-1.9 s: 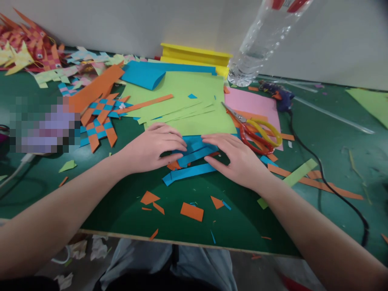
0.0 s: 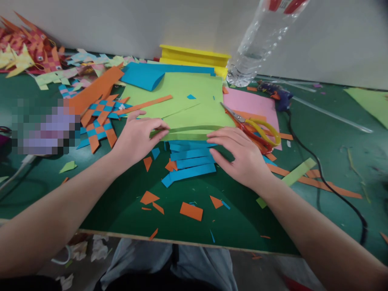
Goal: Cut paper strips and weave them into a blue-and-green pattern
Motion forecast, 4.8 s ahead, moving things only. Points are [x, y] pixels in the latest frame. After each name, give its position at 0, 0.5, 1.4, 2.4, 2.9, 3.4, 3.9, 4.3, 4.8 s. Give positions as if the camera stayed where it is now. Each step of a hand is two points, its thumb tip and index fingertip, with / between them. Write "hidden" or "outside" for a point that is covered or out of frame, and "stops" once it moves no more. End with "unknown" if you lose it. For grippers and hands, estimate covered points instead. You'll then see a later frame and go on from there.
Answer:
light green paper strip: [193, 129] [200, 118] [211, 136] [204, 147] [217, 154] [218, 158] [212, 172] [205, 160] [204, 146]
left hand: [168, 129]/[168, 132] [181, 136]/[180, 139] [195, 155]/[197, 147] [188, 150]/[195, 134] [186, 145]/[190, 135] [187, 162]/[195, 163] [200, 178]/[199, 181] [192, 162]/[192, 163] [183, 143]/[188, 137]
right hand: [212, 150]/[205, 145] [203, 174]/[194, 173] [200, 203]/[189, 193] [210, 150]/[209, 153] [213, 151]/[205, 144] [225, 149]/[209, 137] [227, 150]/[206, 142] [222, 153]/[206, 141] [215, 150]/[206, 139]

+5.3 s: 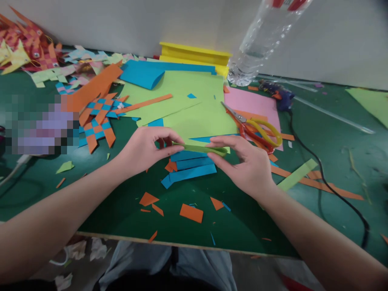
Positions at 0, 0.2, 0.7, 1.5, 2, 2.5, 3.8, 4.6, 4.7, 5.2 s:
light green paper strip: [202, 150] [198, 146] [196, 144] [197, 139] [196, 138] [212, 131] [195, 164] stops
light green paper strip: [199, 143] [199, 143] [199, 143] [199, 143] [199, 143] [196, 143] [199, 143] [198, 145] [196, 146] [197, 157]
left hand: [185, 147]/[182, 148] [184, 145]/[179, 146] [181, 143]/[176, 145] [177, 136]/[173, 138] [168, 129]/[169, 128] [180, 152]/[177, 152] [175, 140]/[173, 138] [193, 151]/[195, 149] [195, 153]/[195, 148] [190, 152]/[192, 154]
right hand: [210, 153]/[208, 142] [211, 150]/[213, 140] [214, 146]/[215, 138] [216, 142]/[221, 141] [218, 141]/[219, 139] [234, 133]/[235, 132] [216, 146]/[216, 139] [199, 180]/[190, 160] [200, 177]/[192, 160] [202, 163]/[206, 141]

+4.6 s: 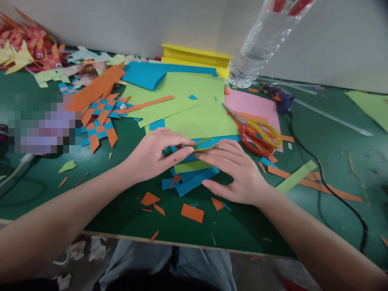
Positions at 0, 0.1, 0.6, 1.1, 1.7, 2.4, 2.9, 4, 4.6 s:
light green paper strip: [200, 145] [197, 147] [198, 158] [192, 148] [192, 147] [194, 146] [198, 142] stops
left hand: [195, 151]/[196, 150] [196, 154]/[196, 148] [192, 153]/[193, 155] [190, 148]/[188, 144] [190, 148]/[181, 148] [190, 144]/[182, 146] [184, 139]/[180, 143] [153, 123]/[152, 121] [149, 120]/[148, 122]
right hand: [200, 180]/[192, 161] [201, 177]/[193, 160] [203, 164]/[207, 142] [215, 151]/[211, 145] [214, 151]/[213, 148] [215, 150]/[211, 148] [214, 149]/[219, 142] [223, 139]/[224, 132] [224, 140]/[220, 135]

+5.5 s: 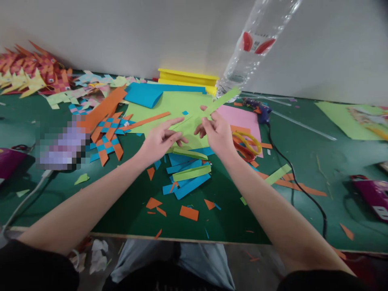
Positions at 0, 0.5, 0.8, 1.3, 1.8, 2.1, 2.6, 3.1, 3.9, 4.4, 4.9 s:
light green paper strip: [203, 114] [184, 129] [179, 136] [175, 140] [187, 140] [188, 136] [191, 151] [191, 149] [189, 147] [188, 144] [190, 139]
left hand: [186, 133]/[186, 121] [179, 131]/[191, 146] [163, 122]/[186, 148] [161, 119]/[186, 149] [185, 143]/[183, 151] [181, 138]/[181, 129] [182, 151]/[178, 156] [176, 147]/[176, 149] [174, 146]/[175, 146] [172, 144]/[173, 146] [170, 140]/[168, 140]
right hand: [200, 116]/[195, 114] [196, 135]/[185, 128] [194, 137]/[182, 131] [189, 141]/[181, 133] [198, 136]/[186, 128] [199, 138]/[190, 126] [195, 153]/[196, 150] [197, 153]/[198, 149] [200, 148]/[203, 147] [201, 146]/[202, 144] [208, 139]/[208, 139]

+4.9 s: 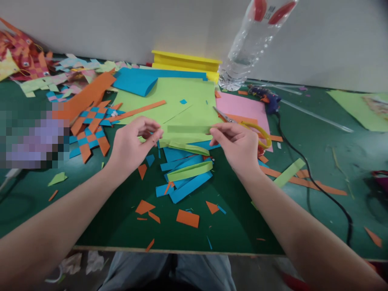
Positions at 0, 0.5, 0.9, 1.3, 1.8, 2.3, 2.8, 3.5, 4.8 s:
light green paper strip: [189, 129] [199, 123] [202, 118] [203, 122] [206, 125] [203, 128] [203, 126] [203, 132] [201, 146]
folded blue paper strip: [181, 163] [186, 164] [186, 155] [174, 139] [173, 137] [165, 123] [166, 125] [170, 134] [175, 151]
left hand: [164, 131]/[162, 131] [188, 170]/[184, 165] [181, 155]/[177, 158] [173, 139]/[170, 143] [168, 134]/[169, 126] [158, 124]/[157, 118] [157, 127]/[158, 119] [161, 132]/[164, 123] [173, 145]/[178, 131]
right hand: [210, 130]/[210, 130] [217, 123]/[220, 120] [222, 121]/[223, 118] [218, 123]/[224, 118] [216, 129]/[226, 119] [219, 122]/[218, 124] [210, 132]/[216, 130] [211, 139]/[218, 142] [211, 152]/[212, 155]

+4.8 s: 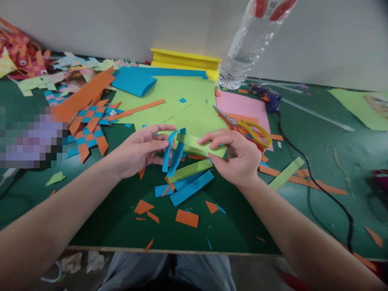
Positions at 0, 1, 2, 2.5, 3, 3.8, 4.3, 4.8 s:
light green paper strip: [200, 145] [189, 136] [186, 143] [195, 150] [195, 150] [188, 147] [186, 149] [187, 153]
folded blue paper strip: [174, 150] [171, 142] [173, 165] [174, 156] [177, 154] [170, 160] [168, 171] [167, 173]
left hand: [172, 145]/[177, 131] [168, 139]/[172, 121] [175, 164]/[189, 131] [172, 137]/[183, 133] [184, 162]/[192, 146] [182, 152]/[181, 145] [184, 153]/[172, 156] [186, 157]/[171, 160]
right hand: [211, 151]/[211, 154] [202, 143]/[210, 130] [196, 152]/[190, 138] [192, 154]/[198, 150] [194, 155]/[193, 157] [196, 148]/[192, 152] [190, 152]/[192, 149] [186, 154]/[186, 155]

